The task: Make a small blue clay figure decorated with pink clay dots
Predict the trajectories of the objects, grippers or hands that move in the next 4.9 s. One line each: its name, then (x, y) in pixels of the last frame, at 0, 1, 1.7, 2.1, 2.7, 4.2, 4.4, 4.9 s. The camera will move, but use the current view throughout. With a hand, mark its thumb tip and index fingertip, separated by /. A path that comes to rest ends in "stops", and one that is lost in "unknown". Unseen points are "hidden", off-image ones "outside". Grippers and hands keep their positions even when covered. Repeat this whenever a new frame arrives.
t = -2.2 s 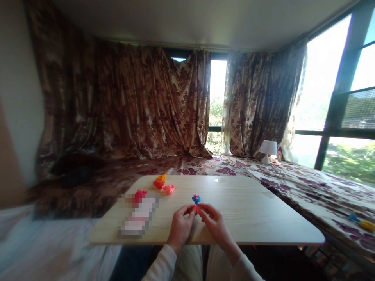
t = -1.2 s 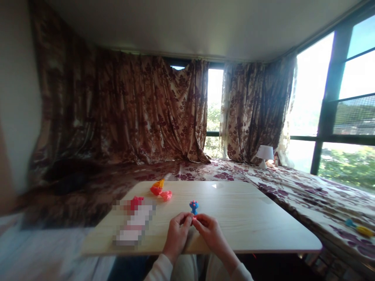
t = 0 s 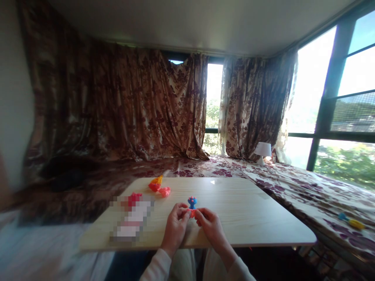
left hand: (191, 211)/(190, 211) (194, 213)/(197, 213) stops
right hand: (195, 210)/(193, 215) (196, 209)/(194, 213) (194, 213)/(194, 216) (195, 209)/(193, 215) (194, 211)/(191, 212) (198, 210)/(198, 209) (198, 209)/(197, 209) (195, 211)/(194, 212)

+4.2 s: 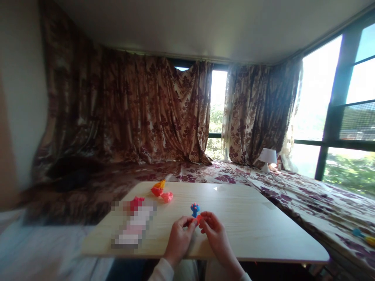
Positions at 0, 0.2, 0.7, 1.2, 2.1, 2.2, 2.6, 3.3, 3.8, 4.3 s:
left hand: (198, 220)/(199, 223) (198, 221)/(201, 221) (197, 222)/(198, 222) (195, 220)/(196, 212) (197, 221)/(198, 226) (197, 221)/(197, 226) (195, 219)/(198, 221) (195, 219)/(198, 220) (199, 224)/(200, 220) (198, 223)/(202, 222)
right hand: (201, 218)/(201, 217) (201, 217)/(200, 218) (198, 219)/(197, 220) (195, 223)/(193, 221) (197, 220)/(195, 221) (197, 220)/(195, 220) (198, 220)/(196, 219) (194, 222)/(194, 224) (197, 219)/(197, 220) (198, 219)/(199, 222)

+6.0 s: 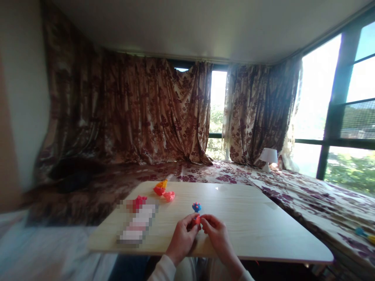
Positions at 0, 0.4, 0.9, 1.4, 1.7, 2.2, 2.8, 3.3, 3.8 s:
left hand: (201, 223)/(202, 216) (199, 219)/(200, 222) (197, 217)/(201, 219) (198, 218)/(200, 218) (199, 220)/(200, 220) (196, 217)/(198, 219) (199, 220)/(199, 222) (199, 222)/(200, 219) (197, 218)/(199, 227)

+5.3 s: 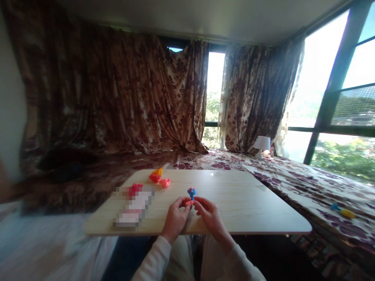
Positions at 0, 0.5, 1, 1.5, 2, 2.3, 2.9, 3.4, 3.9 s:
left hand: (192, 203)/(192, 202) (192, 207)/(192, 207) (184, 233)/(190, 206) (183, 228)/(188, 208) (183, 229)/(188, 208) (183, 228)/(188, 208) (182, 230)/(187, 208) (182, 229)/(188, 208) (193, 232)/(189, 206)
right hand: (194, 201)/(192, 198) (200, 201)/(197, 203) (209, 204)/(200, 202) (210, 207)/(205, 200) (211, 210)/(205, 204) (219, 205)/(213, 200) (217, 214)/(212, 205) (221, 208)/(217, 200) (218, 200)/(216, 194)

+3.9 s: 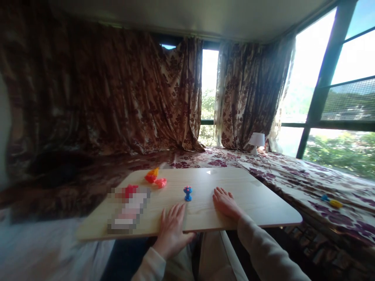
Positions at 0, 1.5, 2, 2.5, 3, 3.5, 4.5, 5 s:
left hand: (190, 230)/(186, 204) (175, 206)/(177, 203) stops
right hand: (214, 197)/(212, 191) (201, 204)/(198, 196) (205, 211)/(201, 201) (213, 210)/(209, 201) (215, 205)/(214, 196) (206, 207)/(202, 198) (206, 197)/(205, 189) (205, 194)/(204, 187)

